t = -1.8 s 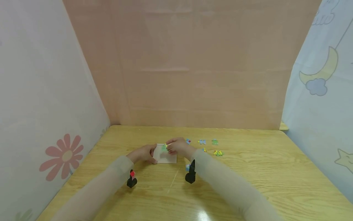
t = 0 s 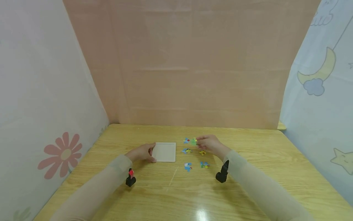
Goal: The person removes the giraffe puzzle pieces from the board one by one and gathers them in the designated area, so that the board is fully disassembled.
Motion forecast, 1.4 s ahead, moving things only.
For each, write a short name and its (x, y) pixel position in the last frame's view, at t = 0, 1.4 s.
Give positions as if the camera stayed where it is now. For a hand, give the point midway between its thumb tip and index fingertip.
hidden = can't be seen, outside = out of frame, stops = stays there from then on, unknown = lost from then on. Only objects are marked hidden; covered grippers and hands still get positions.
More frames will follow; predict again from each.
green and yellow puzzle piece: (195, 141) (220, 165)
right hand: (199, 142) (226, 167)

